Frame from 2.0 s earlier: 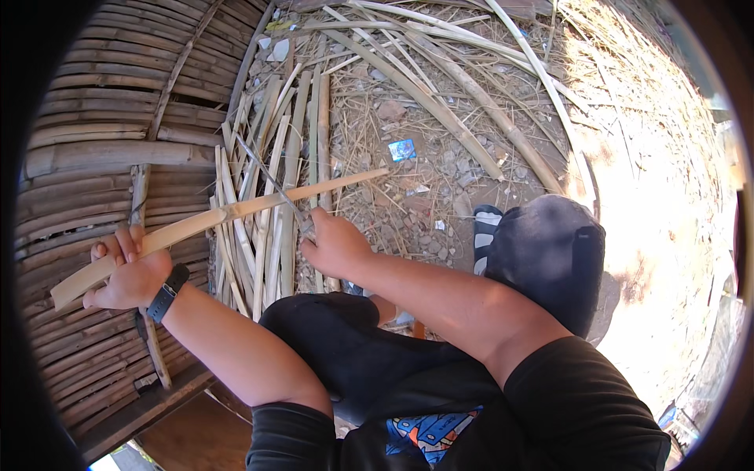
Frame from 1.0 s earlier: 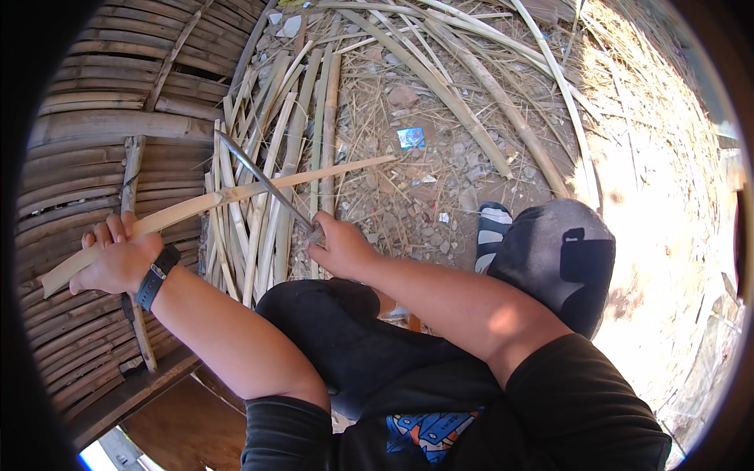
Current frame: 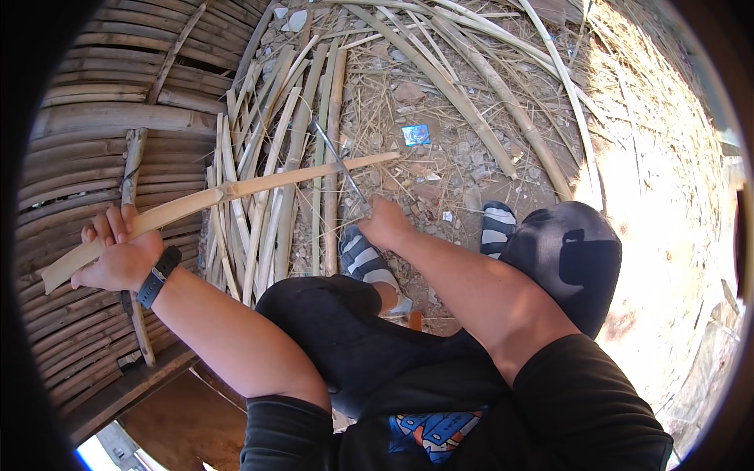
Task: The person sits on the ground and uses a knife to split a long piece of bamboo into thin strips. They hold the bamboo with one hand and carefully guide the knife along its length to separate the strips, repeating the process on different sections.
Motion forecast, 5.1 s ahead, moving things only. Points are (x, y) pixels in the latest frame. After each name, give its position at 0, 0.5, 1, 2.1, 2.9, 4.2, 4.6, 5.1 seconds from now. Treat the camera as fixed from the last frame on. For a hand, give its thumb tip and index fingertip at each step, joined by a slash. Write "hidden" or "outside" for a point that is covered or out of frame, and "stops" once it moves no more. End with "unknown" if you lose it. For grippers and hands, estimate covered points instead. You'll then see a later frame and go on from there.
long knife: (343, 168) (341, 168) (328, 173) (327, 165) (298, 177) (270, 162) (332, 162) (308, 169)
narrow bamboo strip: (224, 192) (222, 190) (223, 190) (236, 180) (227, 191) (185, 201) (205, 196) (210, 191)
right hand: (363, 220)/(373, 202) (359, 219)/(368, 202) (354, 227)/(364, 209) (346, 223)/(355, 203) (334, 233)/(336, 210) (315, 228)/(322, 204) (351, 219)/(363, 198) (341, 229)/(346, 209)

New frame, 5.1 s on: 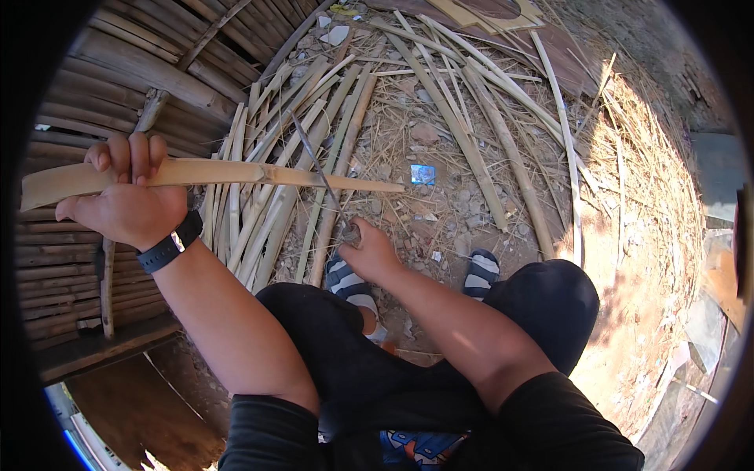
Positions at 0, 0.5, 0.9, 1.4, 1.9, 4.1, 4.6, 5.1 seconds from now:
long knife: (324, 180) (317, 187) (352, 187) (312, 187) (337, 184) (353, 139) (333, 113) (545, 52)
narrow bamboo strip: (242, 172) (239, 177) (242, 176) (238, 182) (251, 179) (241, 183) (240, 199) (462, 63)
left hand: (59, 224)/(108, 164) (54, 229)/(107, 161) (56, 227)/(106, 161) (55, 235)/(96, 190) (53, 221)/(103, 188) (47, 234)/(86, 186) (34, 258)/(55, 201) (67, 183)/(102, 132)
right hand: (343, 245)/(351, 228) (341, 257)/(349, 239) (365, 251)/(375, 237) (337, 249)/(341, 234) (356, 245)/(367, 227) (351, 205)/(362, 188) (345, 193)/(355, 173) (518, 86)/(527, 90)

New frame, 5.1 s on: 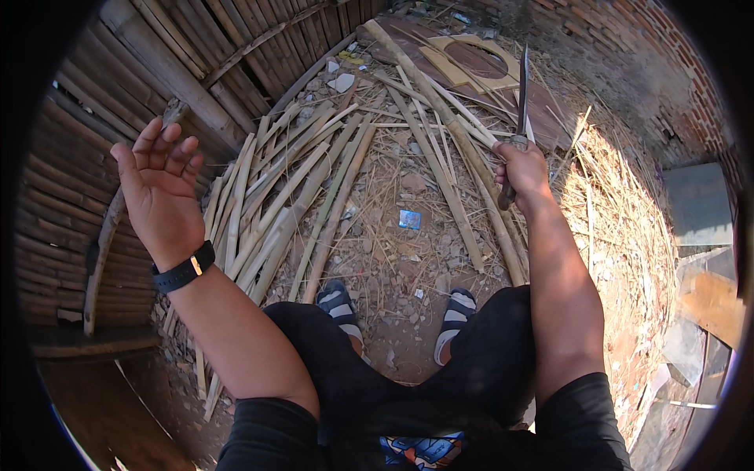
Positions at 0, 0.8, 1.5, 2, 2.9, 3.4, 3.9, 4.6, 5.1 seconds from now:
long knife: (522, 118) (500, 150) (471, 150) (473, 152) (468, 152) (474, 155) (479, 160) (488, 163) (484, 163)
narrow bamboo strip: (454, 124) (451, 173) stops
wide bamboo strip: (311, 188) (311, 188) (311, 188) (311, 188) (311, 188) (311, 188) (311, 188) (311, 188) (282, 231)
left hand: (118, 155)/(160, 122) (489, 370)/(478, 356) outside outside outside unknown
right hand: (498, 146)/(505, 148) (496, 192)/(502, 185) (480, 197)/(484, 187) (481, 197)/(483, 190) (477, 200)/(480, 190) (481, 201)/(483, 193) (483, 202)/(486, 193) (488, 202)/(494, 200) (489, 202)/(492, 201)

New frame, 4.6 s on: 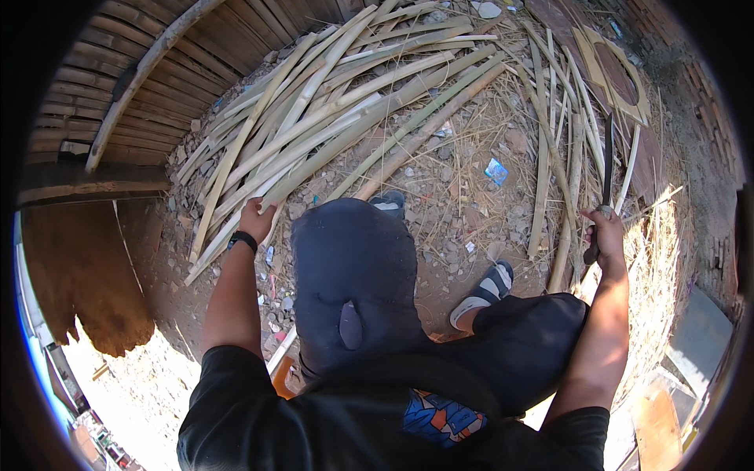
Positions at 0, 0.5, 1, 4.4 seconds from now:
long knife: (608, 179) (605, 176) (605, 177) (440, 126)
right hand: (589, 211)/(593, 211) (590, 212)/(591, 211) (591, 211)/(591, 211) (437, 217)/(448, 197)

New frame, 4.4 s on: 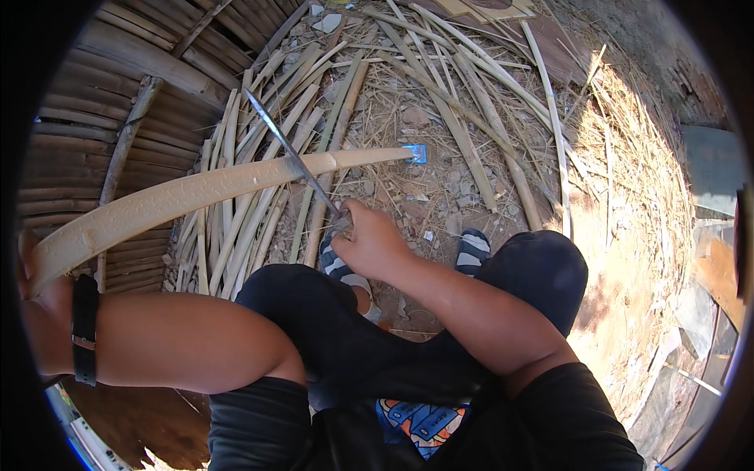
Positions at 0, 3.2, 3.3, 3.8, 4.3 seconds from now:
long knife: (302, 165) (392, 178) (374, 166) (281, 166) (322, 159)
right hand: (342, 238)/(350, 214) (390, 218)/(399, 215) (384, 215)/(394, 208) (322, 228)/(327, 205) (348, 220)/(358, 203)

